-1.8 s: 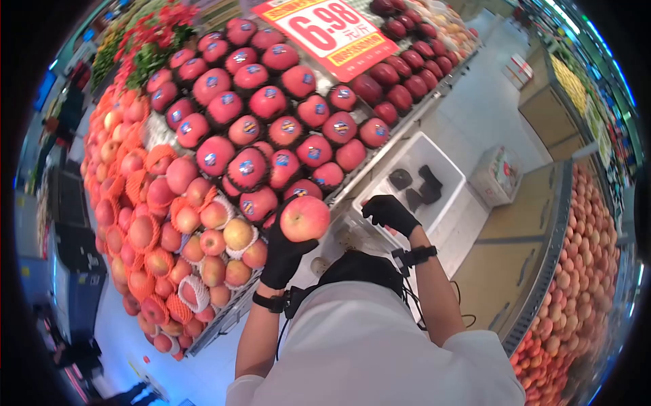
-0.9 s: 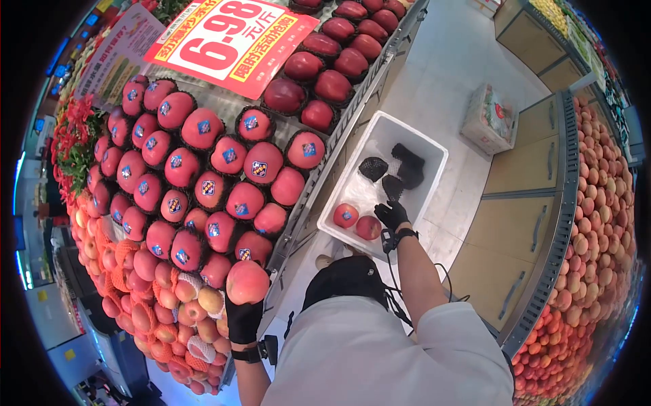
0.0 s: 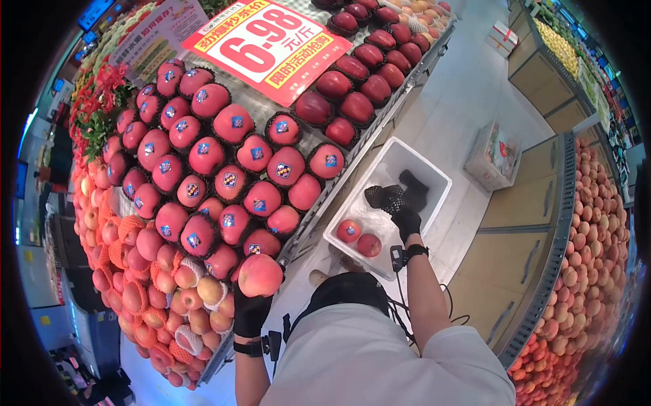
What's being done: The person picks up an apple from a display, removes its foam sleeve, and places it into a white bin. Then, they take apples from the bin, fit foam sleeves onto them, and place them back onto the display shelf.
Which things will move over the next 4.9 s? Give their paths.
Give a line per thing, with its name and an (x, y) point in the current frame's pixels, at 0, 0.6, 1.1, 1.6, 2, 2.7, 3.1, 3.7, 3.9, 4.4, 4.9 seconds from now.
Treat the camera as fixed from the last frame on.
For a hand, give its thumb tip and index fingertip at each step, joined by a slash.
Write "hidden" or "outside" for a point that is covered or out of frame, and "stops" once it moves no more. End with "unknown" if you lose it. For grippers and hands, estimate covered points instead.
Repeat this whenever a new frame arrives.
pinkish-red apple: (259, 276) (251, 291) (240, 312) (232, 312) (225, 312) (226, 304) (223, 306) (209, 326) (224, 331) (222, 329) (235, 322)
black foam net sleeve: (392, 199) (360, 194) (275, 227) (229, 275) (229, 276) (223, 273) (229, 286) (223, 308) (238, 311) (233, 312) (242, 311)
left hand: (273, 286)/(259, 265) (256, 305)/(241, 280) (249, 331)/(233, 298) (238, 330)/(228, 299) (229, 324)/(223, 299) (218, 314)/(201, 301) (226, 321)/(186, 310) (230, 341)/(200, 310) (239, 352)/(203, 319) (223, 329)/(209, 307) (216, 304)/(226, 291)
right hand: (395, 215)/(397, 208) (370, 208)/(366, 196) (267, 254)/(261, 241) (237, 314)/(208, 296) (241, 330)/(219, 295) (232, 318)/(223, 283) (235, 322)/(227, 283) (254, 327)/(222, 283) (248, 343)/(209, 304) (236, 342)/(203, 319) (240, 346)/(201, 320)

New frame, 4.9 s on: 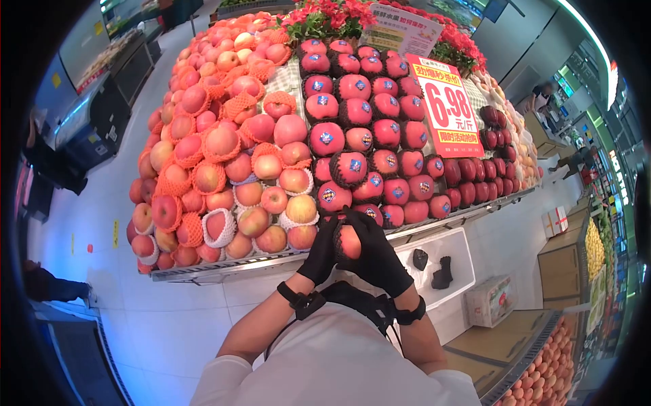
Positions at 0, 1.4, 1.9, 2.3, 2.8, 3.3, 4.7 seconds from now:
pinkish-red apple: (348, 243) (357, 239) (369, 231) (400, 166) (375, 158) (385, 158) (381, 160)
black foam net sleeve: (344, 243) (353, 239) (365, 231) (395, 166) (371, 159) (381, 157) (382, 159)
left hand: (329, 219)/(345, 219) (345, 218)/(360, 221) (371, 223)/(376, 223) (364, 202)/(372, 205) (334, 179)/(339, 181) (319, 180)/(326, 180) (336, 183)/(326, 167)
right hand: (340, 263)/(348, 213) (354, 248)/(361, 218) (370, 237)/(371, 209) (397, 169)/(397, 152) (376, 168)/(368, 138) (385, 167)/(386, 137) (400, 179)/(403, 174)

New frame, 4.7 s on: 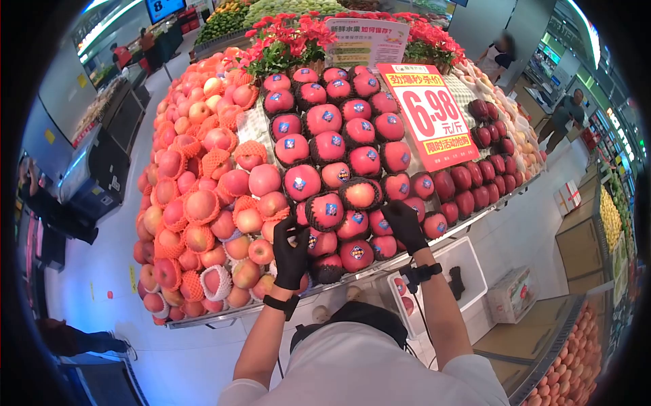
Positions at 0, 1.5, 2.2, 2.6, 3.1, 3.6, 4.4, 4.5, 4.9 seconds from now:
red apple with blue sticker: (400, 286) (400, 286) (402, 283) (401, 282) (403, 281) (435, 273) (357, 269) (350, 267) (343, 262)
left hand: (310, 234)/(297, 220) (357, 270)/(354, 282) (371, 268)/(368, 278) (371, 266)/(369, 276) (367, 272)/(365, 281) (370, 280)/(372, 284) (353, 285)/(354, 260) (355, 289)/(350, 262) (346, 282)/(348, 255)
right hand: (381, 213)/(386, 205) (420, 311)/(419, 307) (392, 293)/(402, 282) (391, 292)/(402, 282) (393, 287)/(404, 278) (425, 282)/(436, 265) (356, 293)/(374, 241) (351, 292)/(371, 239) (333, 283)/(360, 237)

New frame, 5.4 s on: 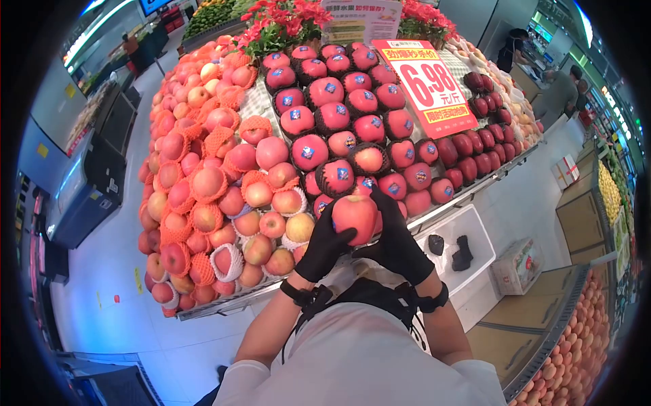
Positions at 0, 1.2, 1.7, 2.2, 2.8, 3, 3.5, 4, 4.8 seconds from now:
red apple with blue sticker: (355, 218) (374, 225) (393, 225) (401, 247) (421, 227) (407, 225) (387, 229) stops
left hand: (365, 239)/(346, 201) (385, 245)/(351, 198) (359, 235)/(357, 216) (391, 260)/(394, 239) (404, 233)/(406, 227) (393, 226)/(393, 226) (372, 222)/(374, 230) (379, 228)/(370, 231) (381, 241)/(370, 230)
right hand: (353, 246)/(372, 191) (374, 235)/(382, 200) (383, 238)/(395, 207) (416, 241)/(402, 237) (448, 269)/(445, 265) (450, 264)/(446, 259) (432, 253)/(432, 244) (436, 256)/(437, 249) (447, 246)/(449, 242)

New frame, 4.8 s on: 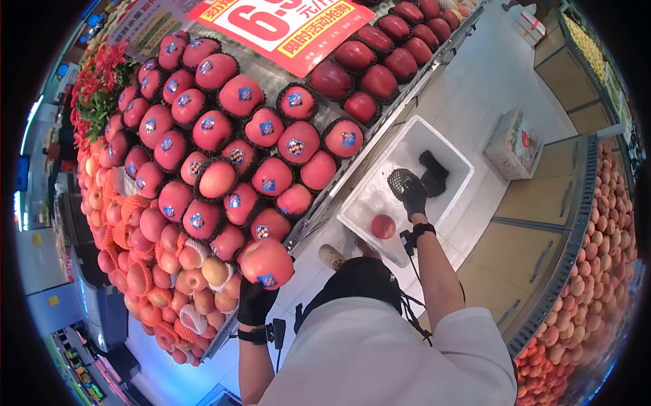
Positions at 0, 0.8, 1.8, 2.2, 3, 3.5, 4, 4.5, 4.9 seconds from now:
red apple with blue sticker: (267, 264) (241, 283) (195, 302) (206, 295) (222, 280) (228, 277) (229, 272) (229, 276) (223, 283)
black foam net sleeve: (403, 184) (278, 223) (223, 279) (217, 289) (214, 293) (210, 288) (208, 291) (221, 283) (208, 287)
left hand: (264, 278)/(263, 251) (226, 296)/(250, 268) (206, 311)/(194, 285) (214, 312)/(204, 282) (200, 294)/(195, 278) (199, 290)/(188, 275) (191, 292)/(180, 283) (213, 281)/(211, 273) (210, 291)/(189, 276)
right hand: (403, 181)/(404, 173) (286, 233)/(276, 204) (241, 278)/(222, 274) (217, 315)/(199, 275) (225, 301)/(216, 268) (235, 303)/(221, 269) (233, 284)/(224, 251) (233, 291)/(226, 252) (228, 302)/(219, 254)

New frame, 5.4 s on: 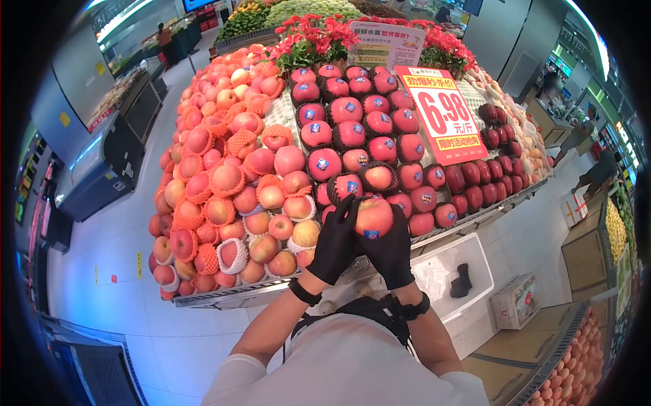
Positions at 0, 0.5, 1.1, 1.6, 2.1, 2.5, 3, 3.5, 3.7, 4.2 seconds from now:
red apple with blue sticker: (372, 217) (362, 222) (356, 230) (351, 225) (356, 228) (366, 231) (360, 235) (359, 237) (360, 239) (351, 238)
black foam net sleeve: (355, 221) (352, 224) (375, 228) (369, 228) (368, 229) (363, 226) (360, 226) (362, 231) (362, 234) (352, 234)
left hand: (366, 238)/(361, 200) (372, 245)/(356, 201) (362, 249)/(352, 209) (360, 247)/(348, 208) (364, 248)/(353, 206) (353, 237)/(342, 204) (336, 227)/(334, 216) (336, 229)/(345, 214) (336, 231)/(344, 212) (360, 261)/(350, 215)
right hand: (356, 235)/(390, 205) (369, 231)/(381, 211) (389, 229)/(394, 212) (382, 231)/(385, 223) (372, 229)/(373, 205) (384, 224)/(371, 215) (368, 239)/(363, 229) (368, 240)/(364, 227) (367, 242)/(363, 228) (359, 245)/(358, 224)

